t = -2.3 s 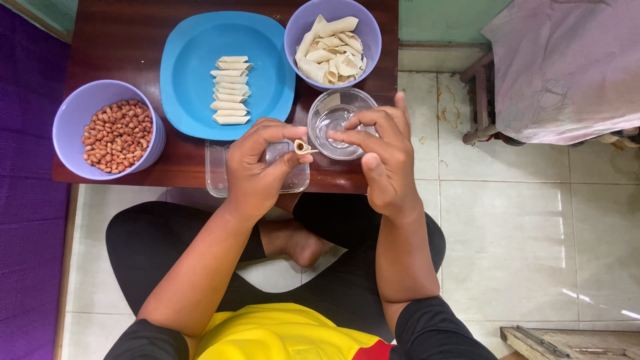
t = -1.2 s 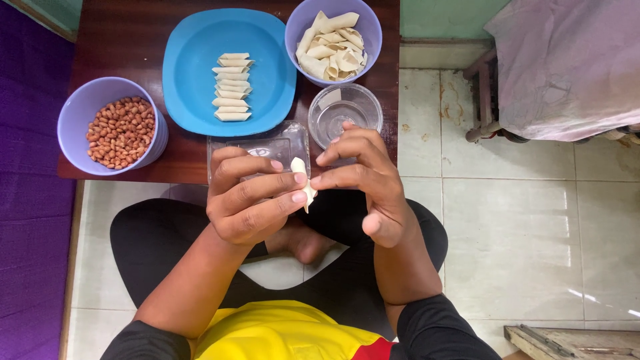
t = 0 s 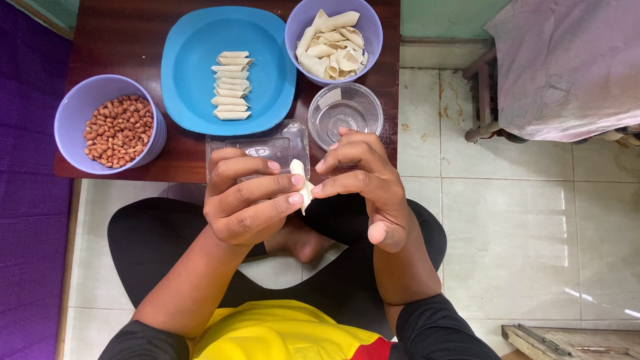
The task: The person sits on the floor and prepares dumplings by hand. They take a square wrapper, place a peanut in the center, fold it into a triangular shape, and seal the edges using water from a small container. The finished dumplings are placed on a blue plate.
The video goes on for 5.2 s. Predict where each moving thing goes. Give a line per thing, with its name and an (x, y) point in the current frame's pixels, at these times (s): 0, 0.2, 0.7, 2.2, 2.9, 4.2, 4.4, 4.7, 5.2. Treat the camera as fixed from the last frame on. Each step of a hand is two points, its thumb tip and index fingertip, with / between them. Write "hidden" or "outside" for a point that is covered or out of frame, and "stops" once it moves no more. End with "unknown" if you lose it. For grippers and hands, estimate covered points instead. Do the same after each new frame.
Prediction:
rolled white dumpling wrapper: (301, 186) (302, 185) (302, 185) (304, 185) (311, 188) (308, 162) (304, 164) (300, 167) (297, 168)
left hand: (289, 197)/(308, 201) (289, 198)/(308, 203) (289, 197)/(308, 201) (307, 184)/(298, 176) (318, 192)/(304, 172) (303, 163)/(292, 115) (303, 168)/(286, 116) (307, 176)/(288, 126) (302, 175)/(292, 129)
right hand: (385, 244)/(312, 190) (376, 240)/(307, 181) (371, 237)/(308, 177) (310, 192)/(324, 181) (316, 183)/(329, 179) (339, 170)/(353, 152) (348, 164)/(357, 154) (354, 163)/(359, 154) (354, 159)/(358, 151)

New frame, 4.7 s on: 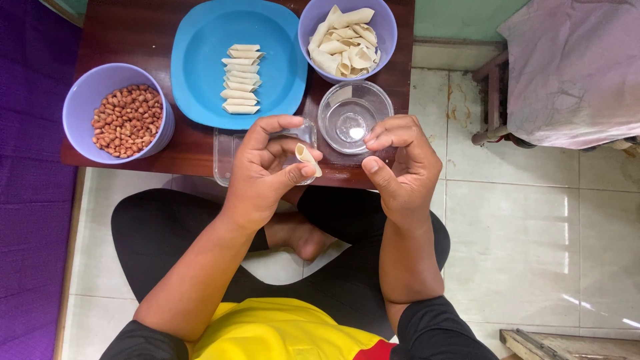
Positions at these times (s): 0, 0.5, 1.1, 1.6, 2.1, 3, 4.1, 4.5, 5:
left hand: (315, 169)/(297, 119) (311, 168)/(301, 122) (312, 170)/(298, 121) (314, 181)/(301, 128) (316, 183)/(300, 134) (317, 176)/(301, 139) (322, 178)/(309, 145) (318, 172)/(307, 143) (315, 171)/(303, 144)
right hand: (364, 157)/(368, 148) (364, 153)/(368, 145) (346, 160)/(353, 149) (317, 179)/(327, 158) (312, 183)/(319, 158) (310, 175)/(316, 156) (321, 168)/(320, 159) (316, 168)/(318, 153) (318, 172)/(321, 149)

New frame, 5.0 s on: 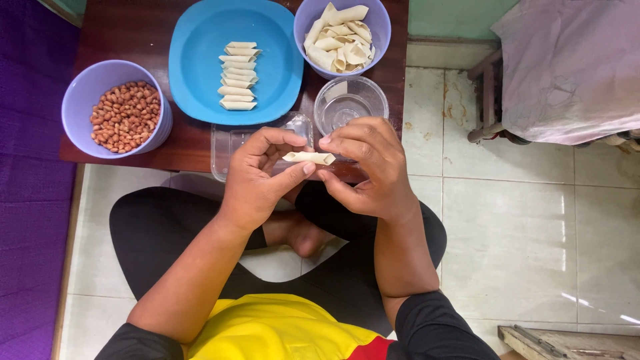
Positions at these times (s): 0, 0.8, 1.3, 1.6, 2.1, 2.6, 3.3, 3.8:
rolled white dumpling wrapper: (309, 158) (270, 185) (242, 202) (227, 202) (200, 179) (198, 150) (199, 145) (212, 169)
left hand: (312, 166)/(300, 139) (278, 196)/(268, 169) (247, 212)/(238, 188) (233, 212)/(225, 187) (212, 182)/(196, 162) (210, 153)/(195, 131) (209, 149)/(194, 130) (218, 179)/(212, 163)
right hand: (315, 166)/(318, 144) (282, 212)/(291, 178) (275, 242)/(290, 219) (249, 249)/(263, 219) (197, 217)/(194, 177) (197, 188)/(197, 134) (216, 169)/(216, 130) (213, 172)/(210, 163)

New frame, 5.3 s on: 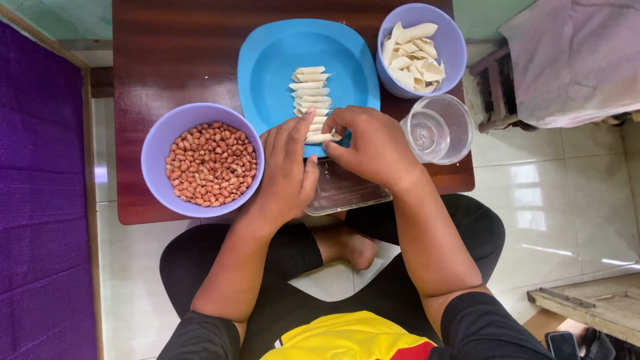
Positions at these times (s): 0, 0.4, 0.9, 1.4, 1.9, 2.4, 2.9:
right hand: (334, 144)/(333, 136) (332, 139)/(331, 135) (335, 134)/(331, 129) (333, 133)/(332, 127) (334, 133)/(333, 126) (331, 146)/(330, 133) (331, 157)/(329, 136)

